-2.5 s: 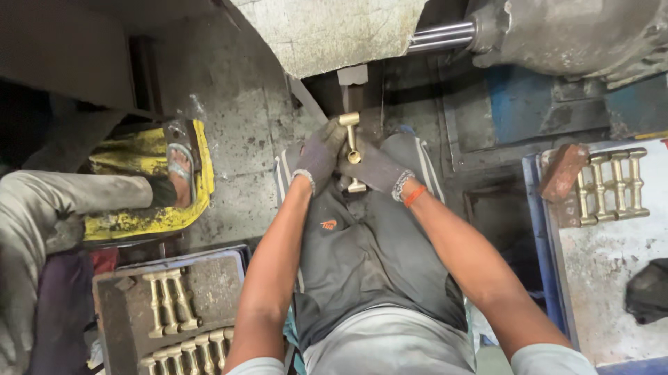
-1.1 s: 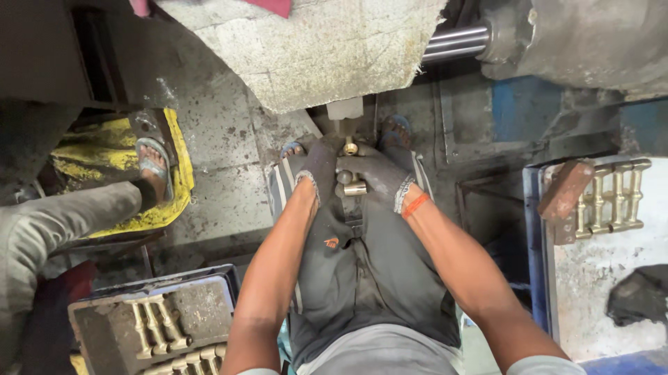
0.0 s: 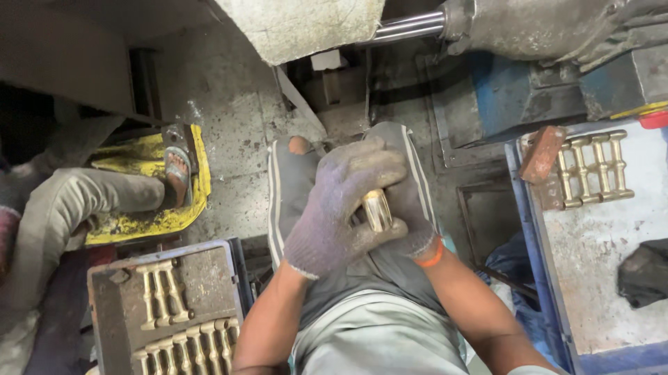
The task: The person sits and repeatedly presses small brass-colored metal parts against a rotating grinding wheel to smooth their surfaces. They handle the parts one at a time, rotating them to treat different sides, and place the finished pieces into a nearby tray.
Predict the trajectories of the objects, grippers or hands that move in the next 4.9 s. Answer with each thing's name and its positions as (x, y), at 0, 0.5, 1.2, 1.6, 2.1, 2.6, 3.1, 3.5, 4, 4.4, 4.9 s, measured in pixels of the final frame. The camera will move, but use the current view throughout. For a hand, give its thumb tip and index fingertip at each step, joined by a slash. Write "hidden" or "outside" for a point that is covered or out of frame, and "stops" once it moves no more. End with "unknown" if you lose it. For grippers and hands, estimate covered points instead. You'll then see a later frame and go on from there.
brass part with T-shaped ends: (377, 211) (384, 200) (405, 185) (456, 183) (484, 186) (353, 137) (326, 120) (323, 108) (330, 124) (344, 133) (604, 225)
left hand: (406, 232)/(399, 171) (409, 232)/(406, 171) (421, 225)/(421, 167) (465, 219)/(466, 164) (493, 215)/(498, 165) (335, 126)/(333, 117) (325, 122)/(335, 121) (329, 115)/(343, 119) (329, 109)/(338, 104) (320, 104)/(332, 103) (271, 136)/(279, 143)
right hand: (357, 206)/(358, 166) (360, 217)/(365, 178) (373, 216)/(380, 175) (406, 222)/(414, 186) (412, 222)/(426, 190) (338, 174)/(335, 151) (328, 157)/(323, 136) (324, 142)/(327, 141) (329, 150)/(326, 139) (330, 149)/(328, 131) (567, 238)/(578, 226)

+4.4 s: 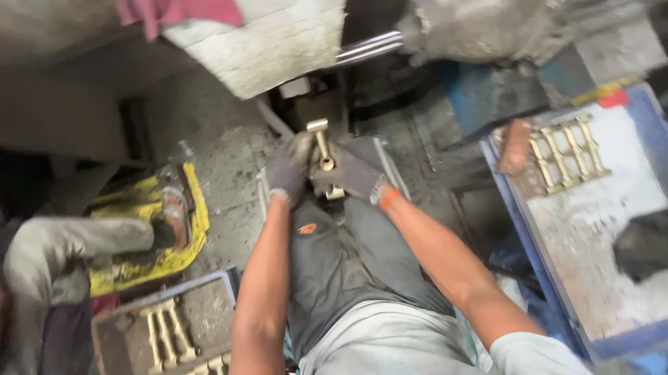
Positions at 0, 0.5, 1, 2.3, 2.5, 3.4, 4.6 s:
brass part with T-shaped ends: (327, 162) (570, 227) (544, 238) hidden hidden (542, 250) (542, 250)
brass part with T-shaped ends: (179, 329) hidden hidden (186, 352) (188, 344) (263, 228) (315, 160)
reddish-brown polishing compound bar: (515, 147) (515, 147) (515, 147) (477, 147) (471, 147) (420, 133) (508, 170)
left hand: (303, 137)/(315, 134) (261, 172)/(269, 177) (273, 159)/(283, 159) (198, 362)/(184, 368) (201, 354)/(190, 356) (264, 247)/(264, 225) (283, 147)/(283, 130)
right hand: (318, 177)/(314, 161) (560, 235)/(569, 221) (549, 249)/(549, 237) (438, 160)/(449, 147) (439, 158)/(450, 143) (422, 135)/(420, 117) (325, 190)/(324, 169)

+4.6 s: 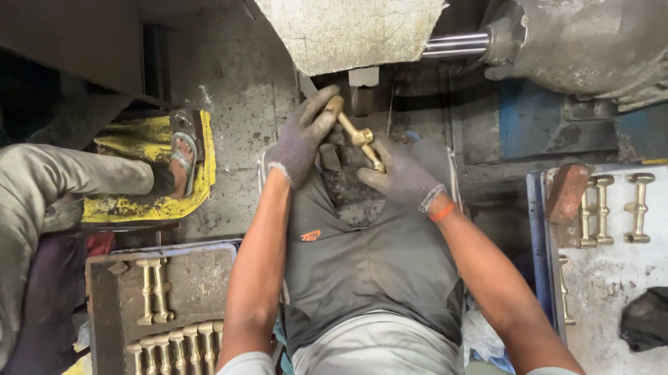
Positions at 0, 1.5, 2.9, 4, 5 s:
brass part with T-shaped ends: (359, 136) (350, 125) (360, 122) (364, 128) (362, 129)
left hand: (332, 115)/(333, 92) (328, 106)/(324, 97) (334, 131)/(328, 113) (341, 104)/(345, 103) (340, 151)/(335, 124)
right hand: (363, 173)/(366, 148) (376, 122)/(356, 132) (386, 109)/(385, 99) (383, 149)/(380, 128) (389, 123)/(387, 103)

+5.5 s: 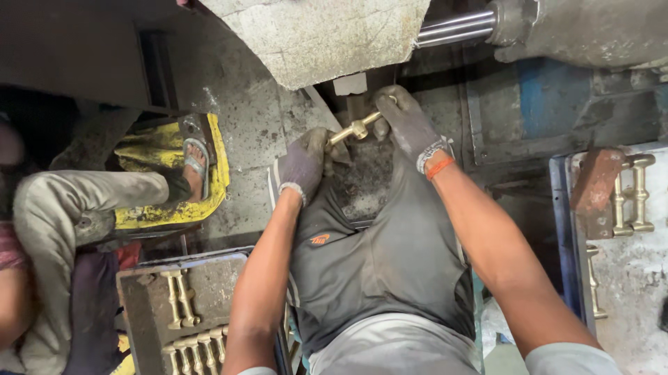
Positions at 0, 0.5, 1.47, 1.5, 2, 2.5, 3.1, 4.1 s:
brass part with T-shaped ends: (358, 127) (367, 130) (373, 125) (372, 125) (368, 126) (373, 126) (367, 128) (376, 124)
left hand: (323, 130)/(333, 144) (332, 136)/(329, 128) (340, 132)/(329, 110) (340, 132)/(329, 110) (335, 128)/(328, 112) (338, 124)/(333, 114) (327, 122)/(328, 123) (334, 115)/(341, 140)
right hand: (380, 99)/(375, 101) (396, 109)/(394, 106) (398, 113)/(399, 108) (398, 113)/(399, 108) (392, 115)/(394, 113) (398, 114)/(401, 113) (387, 116)/(391, 113) (397, 111)/(401, 110)

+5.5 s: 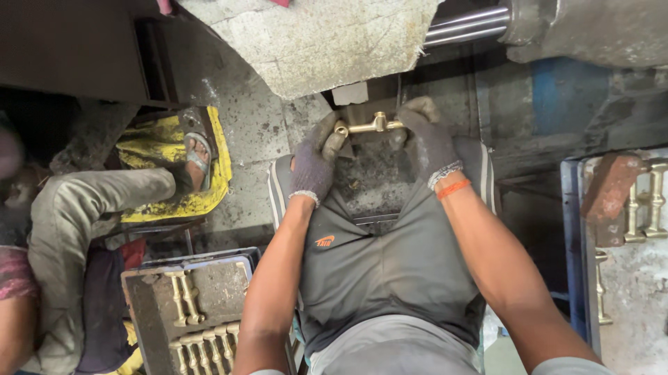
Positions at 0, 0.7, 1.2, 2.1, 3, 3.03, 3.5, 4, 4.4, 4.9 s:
brass part with T-shaped ends: (379, 125) (376, 128) (378, 124) (378, 190) (381, 125) (380, 125) (379, 127) (378, 130) (380, 127) (381, 124)
left hand: (342, 134)/(333, 114) (334, 127)/(335, 126) (335, 114)/(346, 136) (341, 188)/(347, 150) (339, 139)/(333, 113) (339, 139)/(333, 114) (335, 135)/(333, 123) (332, 126)/(336, 127) (333, 119)/(342, 138) (341, 118)/(353, 129)
right hand: (403, 112)/(407, 112) (397, 114)/(403, 112) (401, 110)/(405, 105) (407, 190)/(389, 173) (408, 112)/(412, 110) (407, 113)/(412, 110) (398, 115)/(406, 113) (397, 115)/(404, 112) (401, 116)/(404, 112) (403, 112)/(407, 109)

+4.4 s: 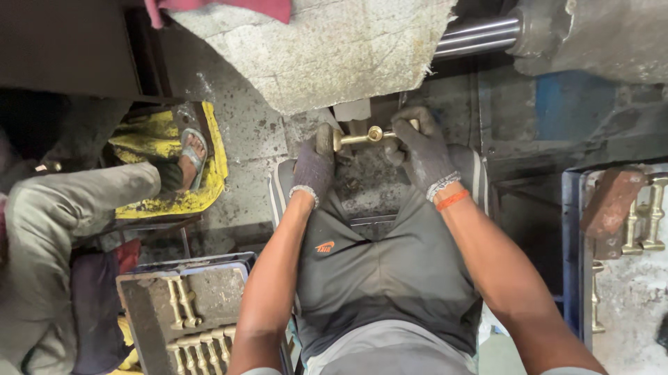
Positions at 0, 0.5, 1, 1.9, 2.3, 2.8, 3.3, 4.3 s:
brass part with T-shaped ends: (375, 134) (376, 131) (380, 147) (373, 136) (370, 140) (375, 136) (377, 139) (357, 177)
left hand: (327, 126)/(336, 144) (335, 123)/(347, 134) (333, 170)/(327, 132) (329, 141)/(329, 130) (326, 134)/(331, 134) (327, 126)/(339, 140) (337, 128)/(338, 137) (350, 150)/(363, 141)
right hand: (397, 124)/(400, 121) (399, 120)/(403, 117) (407, 136)/(407, 129) (394, 134)/(400, 129) (392, 133)/(399, 127) (395, 129)/(403, 121) (397, 141)/(400, 133) (343, 194)/(336, 167)

